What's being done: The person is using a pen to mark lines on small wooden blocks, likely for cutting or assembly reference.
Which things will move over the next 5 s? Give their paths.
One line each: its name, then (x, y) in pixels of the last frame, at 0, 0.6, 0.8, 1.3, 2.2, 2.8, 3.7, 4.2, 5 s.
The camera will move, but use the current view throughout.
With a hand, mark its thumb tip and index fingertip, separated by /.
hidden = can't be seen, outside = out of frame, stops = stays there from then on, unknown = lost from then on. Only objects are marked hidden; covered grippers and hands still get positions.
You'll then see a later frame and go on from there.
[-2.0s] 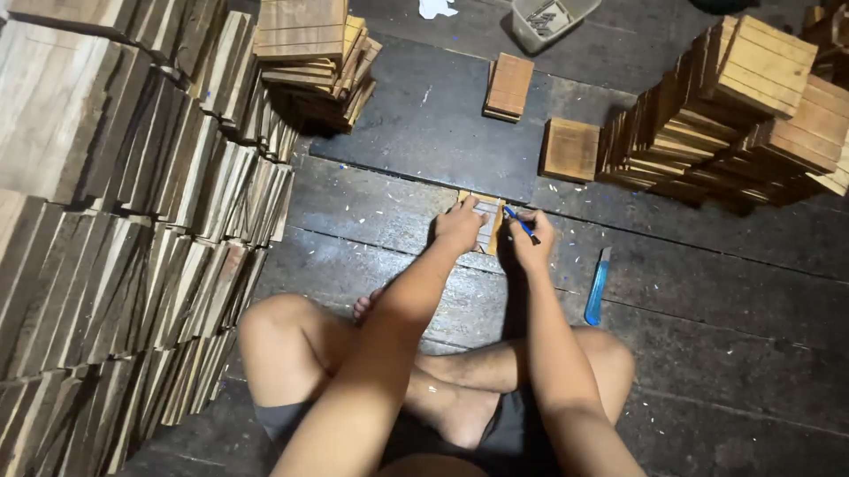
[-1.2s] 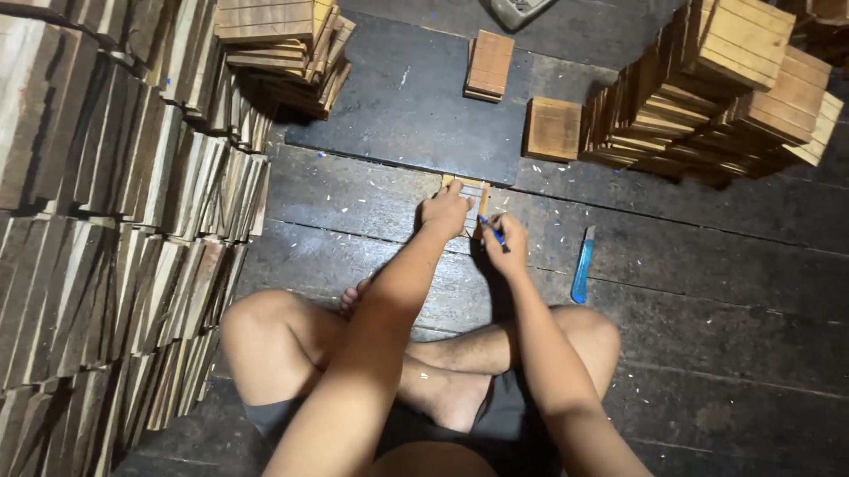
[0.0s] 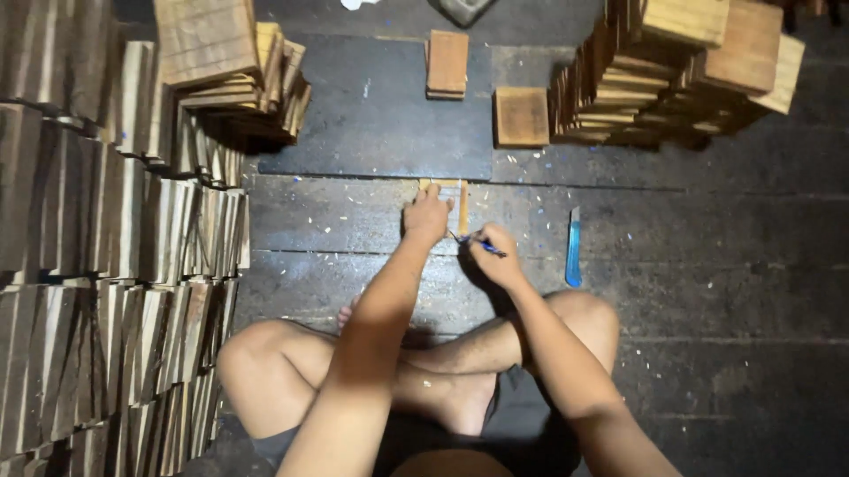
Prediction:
blue pen with black end: (483, 245) (465, 166) (447, 169) (438, 170) (434, 151) (430, 148) (428, 137) (427, 144) (481, 255)
left hand: (449, 222)/(452, 205) (482, 249)/(470, 236) (486, 243)/(468, 220) (477, 221)/(470, 206) (479, 228)/(469, 214) (481, 229)/(474, 217) (473, 225)/(465, 203) (474, 228)/(465, 209) (453, 225)/(428, 195)
right hand: (474, 241)/(481, 242) (448, 177)/(457, 166) (434, 179)/(442, 168) (432, 188)/(436, 179) (428, 171)/(431, 164) (427, 168)/(429, 160) (427, 155)/(430, 147) (425, 158)/(430, 150) (466, 247)/(473, 248)

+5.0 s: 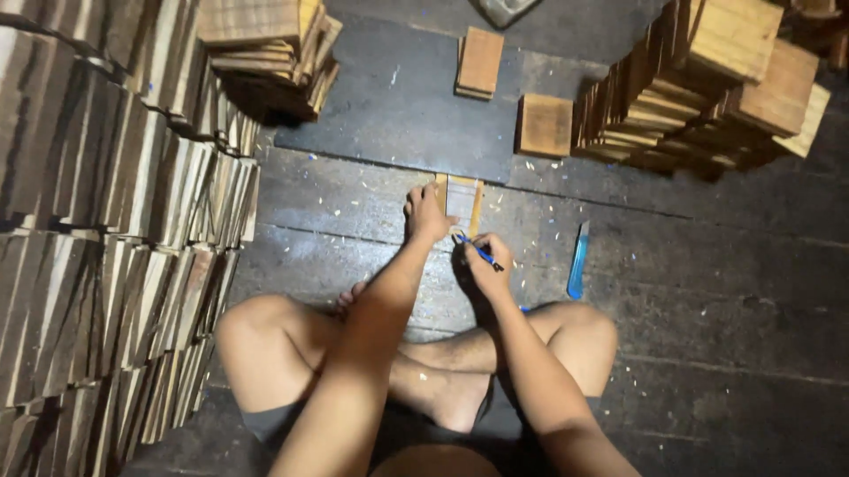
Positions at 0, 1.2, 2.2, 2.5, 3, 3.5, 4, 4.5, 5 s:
blue pen with black end: (483, 254) (471, 251) (468, 257) (467, 255) (482, 182) (486, 170) (479, 167) (491, 165) (486, 165)
right hand: (468, 244)/(475, 246) (462, 240)/(470, 250) (462, 246)/(466, 256) (459, 243)/(464, 253) (468, 181)/(473, 180) (463, 176)/(470, 174) (467, 177)/(472, 172) (475, 177)/(481, 174) (475, 175)/(480, 170)

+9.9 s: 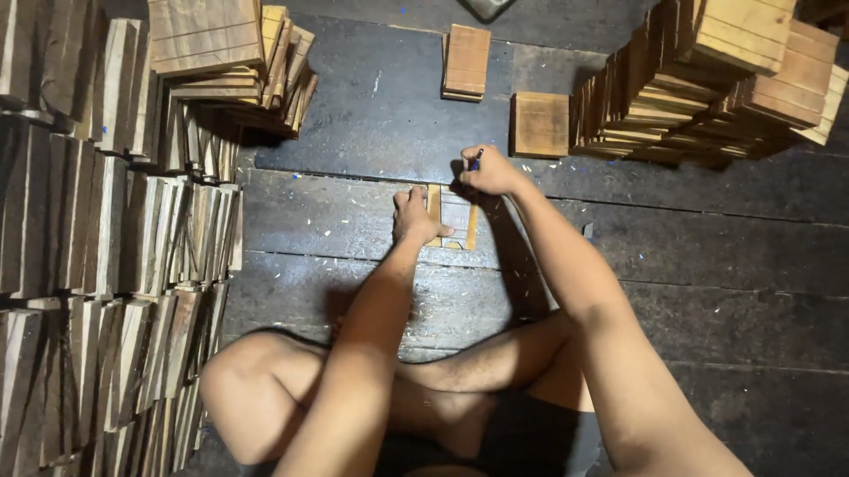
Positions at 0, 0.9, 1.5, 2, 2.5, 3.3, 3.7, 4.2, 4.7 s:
blue pen with black end: (474, 164) (491, 166) (563, 313) outside outside outside (643, 404) (616, 377) (601, 363)
gray notched template: (454, 217) (455, 215) (463, 209) (460, 219) (460, 219) (464, 210) (462, 201) (498, 210) (505, 218)
left hand: (452, 234)/(426, 196) (451, 230)/(426, 194) (460, 225)/(433, 182) (381, 373)/(367, 338) outside (475, 238)/(457, 203) (476, 225)/(448, 208) (512, 234)/(479, 211) (479, 224)/(428, 183)
right hand: (463, 179)/(466, 175) (476, 173)/(484, 172) (542, 293)/(536, 293) outside/(756, 449) (837, 474)/outside outside (635, 373)/(636, 373) (600, 348)/(599, 356) (595, 340)/(593, 345)

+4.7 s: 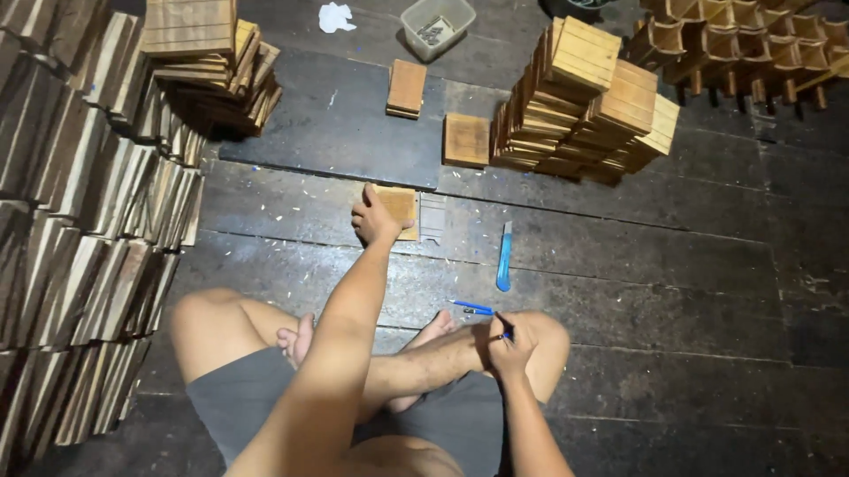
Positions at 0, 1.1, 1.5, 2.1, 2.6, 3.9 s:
blue pen with black end: (505, 334) (448, 247) (434, 255) (456, 275) (456, 279) (480, 151)
square wooden block: (394, 213) (394, 272) (371, 265) (258, 234) (191, 55) (187, 24)
left hand: (410, 224)/(366, 187) (413, 321)/(371, 251) (381, 312)/(360, 248) (291, 276)/(239, 223) (239, 90)/(151, 33) (354, 274)/(350, 247)
right hand: (500, 314)/(498, 317) (427, 248)/(424, 244) (413, 259)/(408, 248) (432, 278)/(436, 270) (433, 283)/(435, 275) (450, 157)/(485, 156)

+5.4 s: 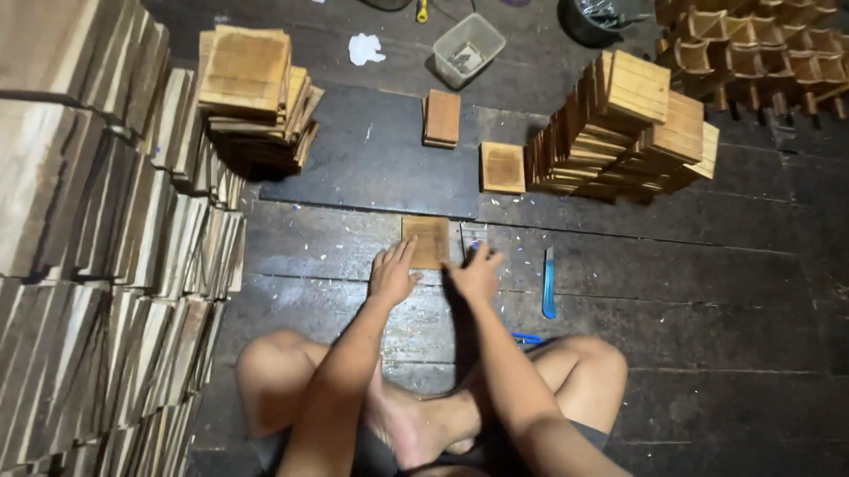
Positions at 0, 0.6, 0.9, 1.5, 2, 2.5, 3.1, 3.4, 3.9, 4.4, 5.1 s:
blue pen with black end: (475, 246) (453, 253) (433, 244) (432, 249) (458, 239) (457, 237) (450, 281) (459, 247) (452, 294) (441, 291) (445, 288)
gray notched template: (474, 240) (440, 247) (428, 239) (422, 240) stops
left hand: (420, 276)/(415, 237) (416, 271)/(408, 244) (413, 273)/(408, 238) (422, 266)/(418, 243) (422, 259)/(419, 242) (421, 259)/(421, 242) (424, 257)/(422, 241) (424, 258)/(422, 243) (426, 259)/(422, 245) (421, 259)/(422, 245) (417, 260)/(421, 248)
right hand: (443, 263)/(479, 249) (429, 268)/(450, 258) (412, 259)/(436, 249) (425, 259)/(429, 251) (451, 236)/(447, 249) (447, 231)/(450, 231) (440, 274)/(446, 278) (449, 241)/(452, 244) (439, 289)/(445, 293) (430, 284)/(439, 289) (432, 276)/(443, 286)

